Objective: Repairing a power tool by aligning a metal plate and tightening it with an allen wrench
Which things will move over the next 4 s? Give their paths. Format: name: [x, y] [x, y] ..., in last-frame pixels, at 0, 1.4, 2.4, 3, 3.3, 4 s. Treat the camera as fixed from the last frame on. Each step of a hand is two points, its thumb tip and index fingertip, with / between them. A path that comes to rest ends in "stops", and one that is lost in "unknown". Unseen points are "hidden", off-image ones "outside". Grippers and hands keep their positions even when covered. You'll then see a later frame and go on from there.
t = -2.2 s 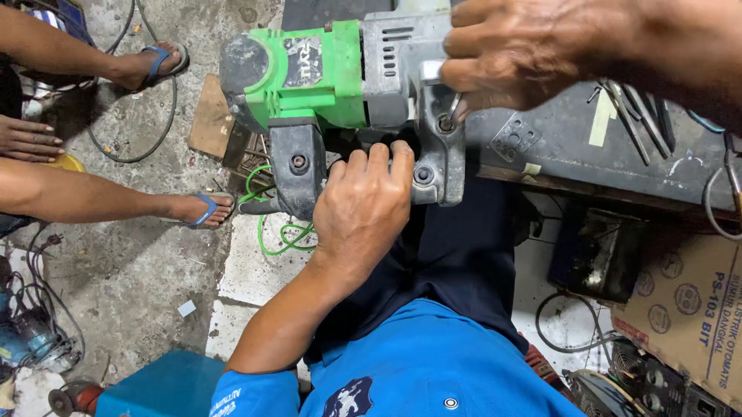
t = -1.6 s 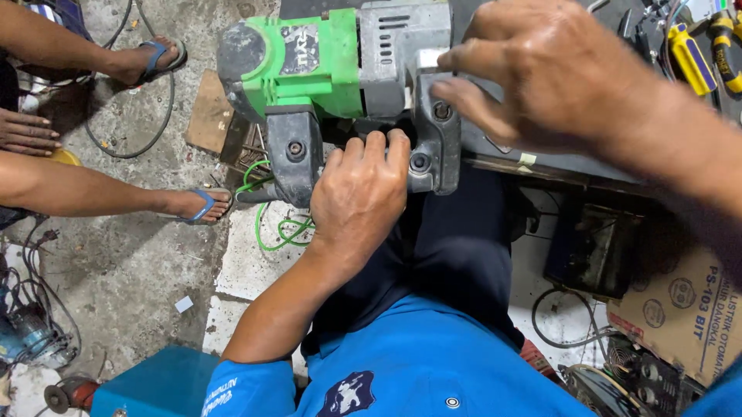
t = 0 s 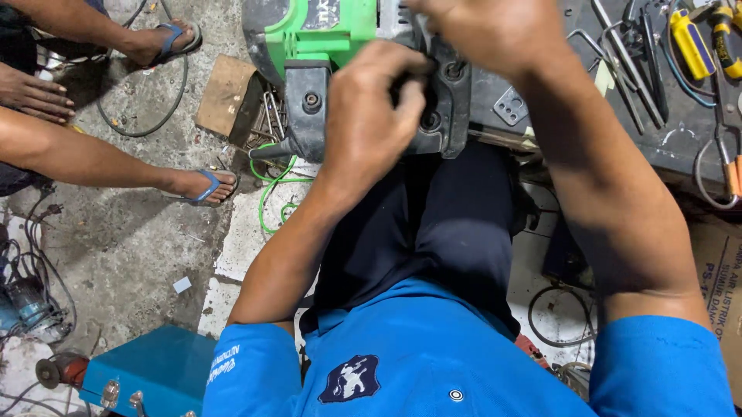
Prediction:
long silver allen wrench: hidden hidden [494, 77] [468, 64] [452, 56] [503, 80]
left hand: [417, 83]/[424, 61] [428, 92]/[403, 55] [452, 76]/[463, 46] [330, 41]/[316, 45] [404, 31]/[414, 18] [454, 64]/[461, 43]

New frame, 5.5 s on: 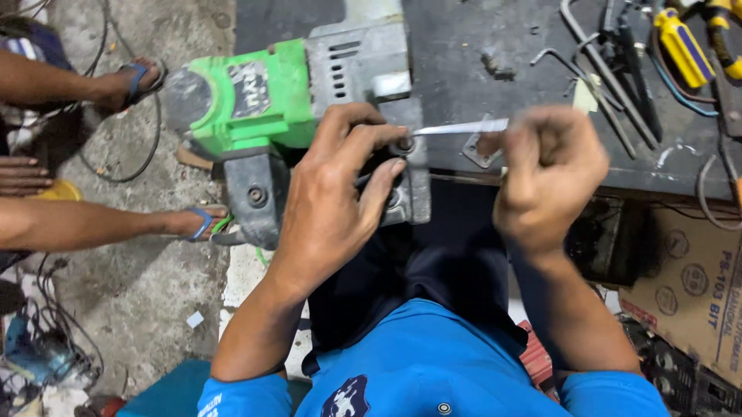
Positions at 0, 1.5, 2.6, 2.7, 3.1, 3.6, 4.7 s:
long silver allen wrench: [464, 127] [316, 119] [324, 100] [342, 114] [419, 172] [402, 126] [461, 121]
dark socket-head bolt: [405, 144] hidden hidden hidden [398, 160] hidden [408, 148]
left hand: [399, 159]/[405, 133] [274, 161]/[268, 154] [323, 170]/[330, 161] [282, 146]/[275, 146] [391, 156]/[402, 117] [409, 162]/[391, 157] [412, 160]/[407, 150]
right hand: [514, 119]/[515, 125] [330, 110]/[329, 78] [343, 119]/[312, 74] [347, 144]/[306, 122] [425, 217]/[419, 214] [365, 88]/[385, 94] [486, 122]/[477, 101]

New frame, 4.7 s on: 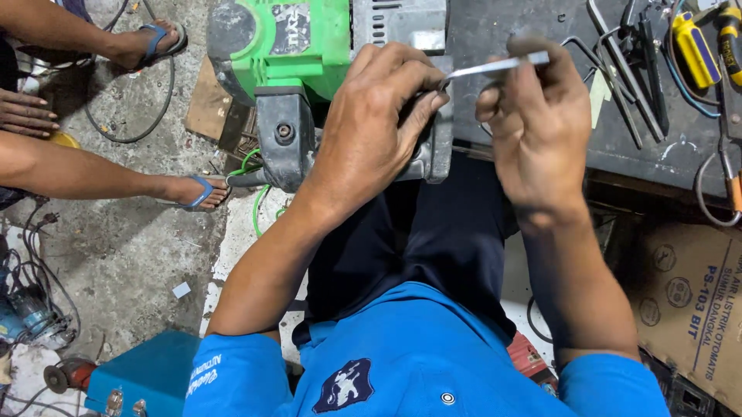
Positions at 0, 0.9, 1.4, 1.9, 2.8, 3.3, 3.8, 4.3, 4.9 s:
long silver allen wrench: [496, 66] [364, 122] [473, 95] [478, 18] [427, 11] hidden hidden hidden hidden
short dark socket-head bolt: [531, 54] [531, 54] [531, 54] [531, 54] [531, 54] [531, 54] [531, 54] [551, 50] [579, 44]
left hand: [446, 97]/[443, 87] [341, 90]/[313, 108] [443, 91]/[454, 69] [442, 95]/[434, 93] [434, 87]/[417, 98] [447, 99]/[449, 88] [451, 94]/[449, 87] [454, 99]/[433, 90] [459, 102]/[432, 94]
right hand: [521, 66]/[514, 49] [394, 113]/[396, 113] [485, 124]/[476, 112] [436, 35]/outside [424, 23]/outside outside/[532, 45] [567, 61]/[585, 37] [537, 46]/[547, 33] [576, 47]/[589, 35]

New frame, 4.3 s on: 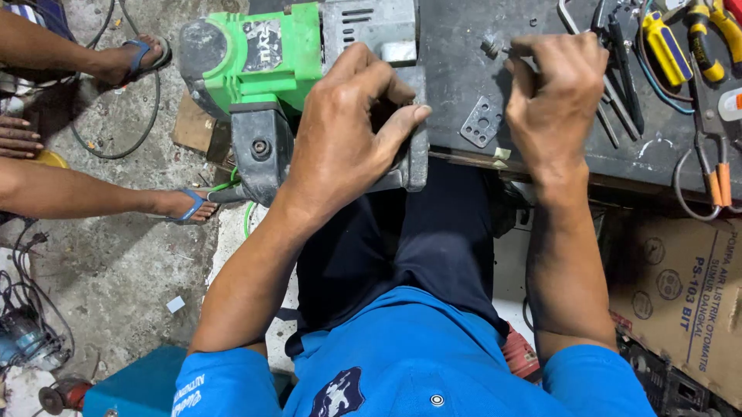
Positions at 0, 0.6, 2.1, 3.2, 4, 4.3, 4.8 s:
dark socket-head bolt: hidden hidden [444, 87] [479, 98] stops
short dark socket-head bolt: [521, 57] [545, 51] [538, 61] [499, 101] [493, 105] stops
left hand: [424, 110]/[404, 103] [430, 113]/[402, 106] [437, 96]/[436, 66] [480, 120]/[470, 85] [479, 128]/[458, 89] stops
right hand: [510, 52]/[518, 39] [543, 54]/[555, 41] [530, 71]/[552, 56] [482, 108]/[507, 99] [474, 115]/[500, 111] stops

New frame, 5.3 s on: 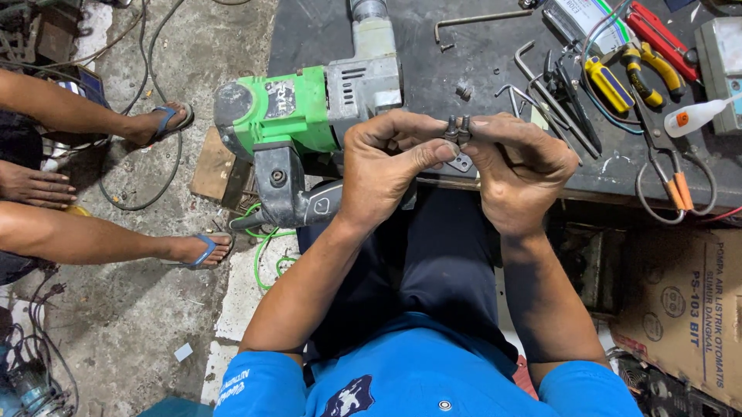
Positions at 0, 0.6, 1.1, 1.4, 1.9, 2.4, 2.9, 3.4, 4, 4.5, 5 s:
dark socket-head bolt: [451, 127] [438, 105] [457, 115] [473, 129] [442, 185] [425, 198] stops
short dark socket-head bolt: [465, 129] [486, 108] [488, 114] stops
left hand: [451, 146]/[442, 125] [428, 119]/[433, 99] [449, 129]/[451, 114] [464, 142]/[465, 129] [442, 211]/[393, 157] [417, 196]/[398, 162] [415, 195]/[397, 163] [403, 195]/[395, 162] [403, 195]/[395, 162] [394, 182]/[398, 162] [393, 181]/[397, 161]
right hand: [454, 134]/[471, 129] [489, 113]/[486, 105] [461, 140]/[463, 124] [457, 153]/[476, 136] [446, 190]/[453, 182] [428, 199]/[432, 192] [421, 197]/[424, 193] [423, 194]/[422, 190] [425, 195]/[422, 194] [426, 195]/[424, 191] [425, 198]/[428, 182]

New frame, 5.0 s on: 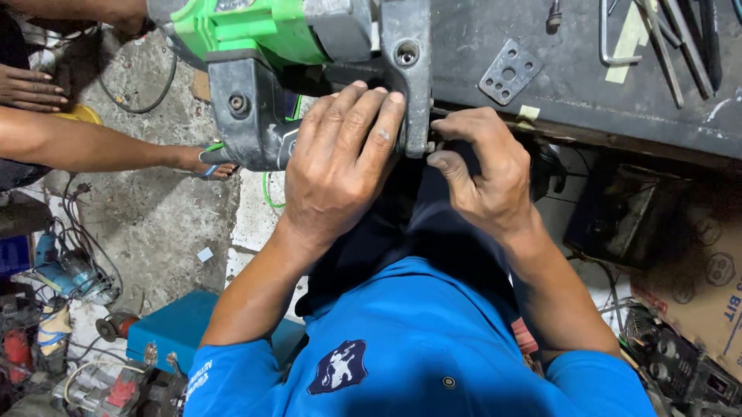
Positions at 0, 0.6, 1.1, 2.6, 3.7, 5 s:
bolt with metal washer: outside outside outside [364, 18] [395, 42] hidden
left hand: [388, 129]/[397, 98] [394, 132]/[402, 96] [394, 136]/[400, 98] [382, 111]/[387, 82] [381, 105]/[382, 84] [417, 148]/[387, 98]
right hand: [434, 154]/[442, 127] [436, 146]/[434, 142] [433, 145]/[437, 144] [403, 22]/[383, 31] [418, 44]/[451, 39] [359, 30]/[414, 41]

